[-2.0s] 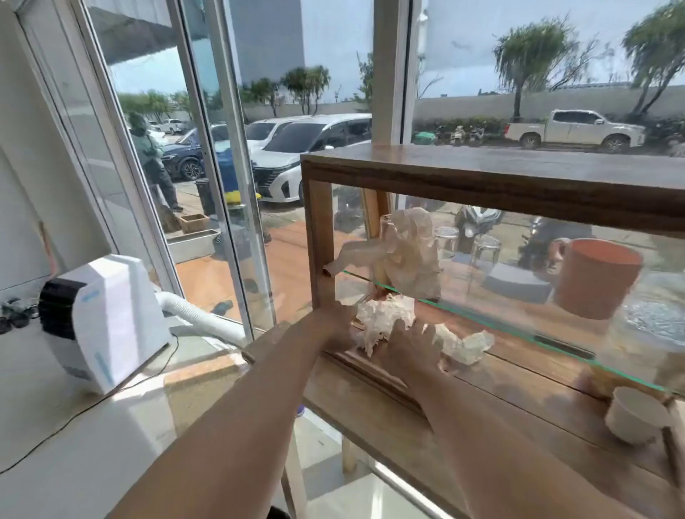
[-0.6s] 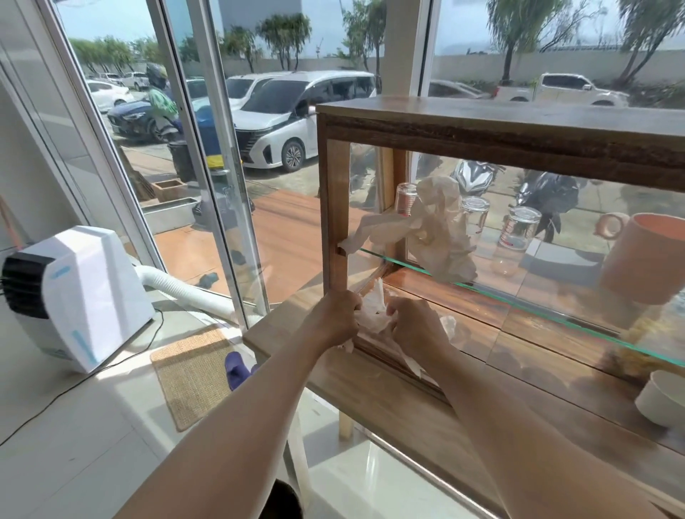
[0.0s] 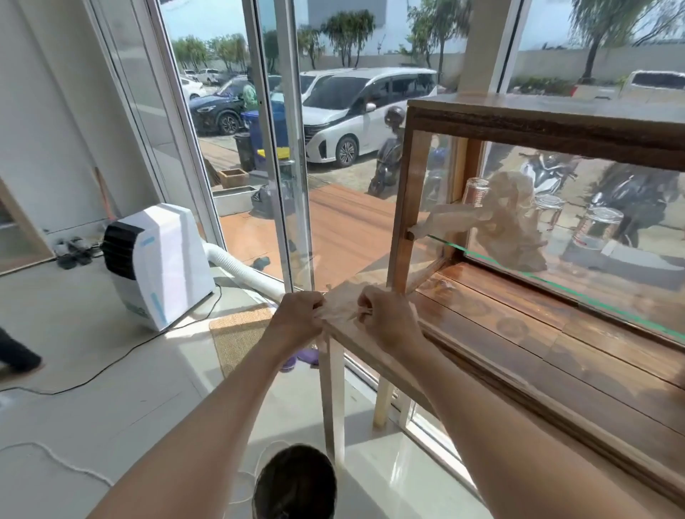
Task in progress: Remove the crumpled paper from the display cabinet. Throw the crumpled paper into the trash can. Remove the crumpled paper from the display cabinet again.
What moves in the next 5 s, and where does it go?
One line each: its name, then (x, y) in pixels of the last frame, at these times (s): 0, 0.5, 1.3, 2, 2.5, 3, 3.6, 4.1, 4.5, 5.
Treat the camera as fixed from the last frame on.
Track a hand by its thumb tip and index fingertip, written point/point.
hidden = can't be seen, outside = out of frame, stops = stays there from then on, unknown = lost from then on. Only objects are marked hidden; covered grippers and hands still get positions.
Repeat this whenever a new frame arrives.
crumpled white paper: (342, 309) (258, 372) (283, 488) (290, 480) (291, 491) stops
crumpled white paper: (501, 223) (501, 223) (501, 223) (501, 223) (501, 223) (501, 223) (501, 223) (482, 226) (468, 223) (459, 221)
left hand: (315, 316)/(320, 319) (232, 390)/(237, 393) (271, 494)/(272, 497) (278, 472)/(277, 471) (259, 407)/(257, 414) (326, 303)/(315, 314) (470, 223)/(468, 186) (460, 227)/(477, 209) (438, 225)/(462, 198) (431, 201)/(430, 212)
right hand: (366, 315)/(361, 310) (276, 379)/(273, 375) (290, 465)/(280, 463) (294, 451)/(285, 452) (289, 404)/(281, 406) (367, 299)/(365, 304) (494, 228)/(522, 203) (501, 238)/(513, 201) (490, 235)/(503, 228) (477, 218)/(479, 222)

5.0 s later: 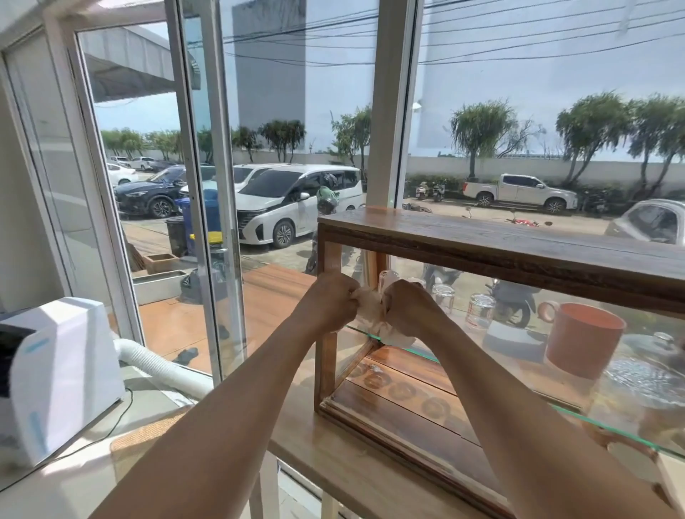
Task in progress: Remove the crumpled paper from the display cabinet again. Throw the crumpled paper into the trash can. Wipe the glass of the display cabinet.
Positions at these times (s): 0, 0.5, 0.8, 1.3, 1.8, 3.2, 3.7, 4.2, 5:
crumpled white paper: (374, 312) (240, 358) (167, 418) outside outside outside hidden hidden hidden
left hand: (345, 299)/(345, 309) (214, 355)/(208, 367) (137, 419)/(138, 429) outside outside outside (242, 411)/(234, 395) (554, 434)/(521, 371) (632, 477)/(629, 377)
right hand: (386, 311)/(388, 314) (272, 351)/(267, 348) (211, 418)/(203, 423) outside outside outside (275, 421)/(280, 419) (640, 446)/(642, 404) outside

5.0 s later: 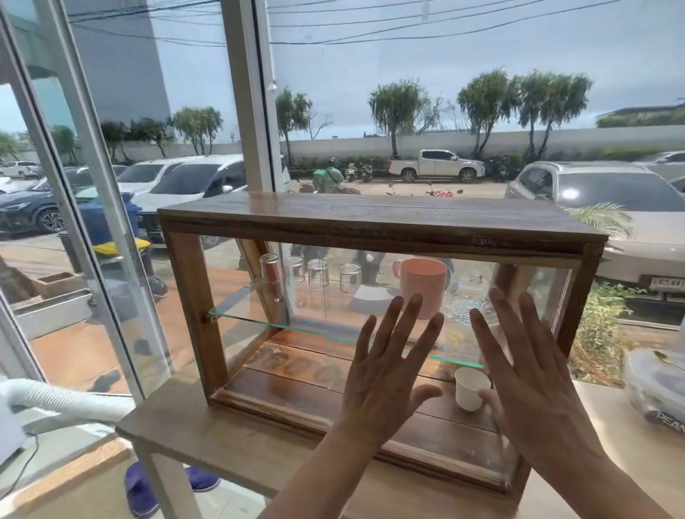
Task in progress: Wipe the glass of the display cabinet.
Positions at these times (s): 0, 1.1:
left hand: (439, 391)/(427, 312) (332, 362)/(315, 291)
right hand: (500, 399)/(478, 309) (379, 367)/(354, 296)

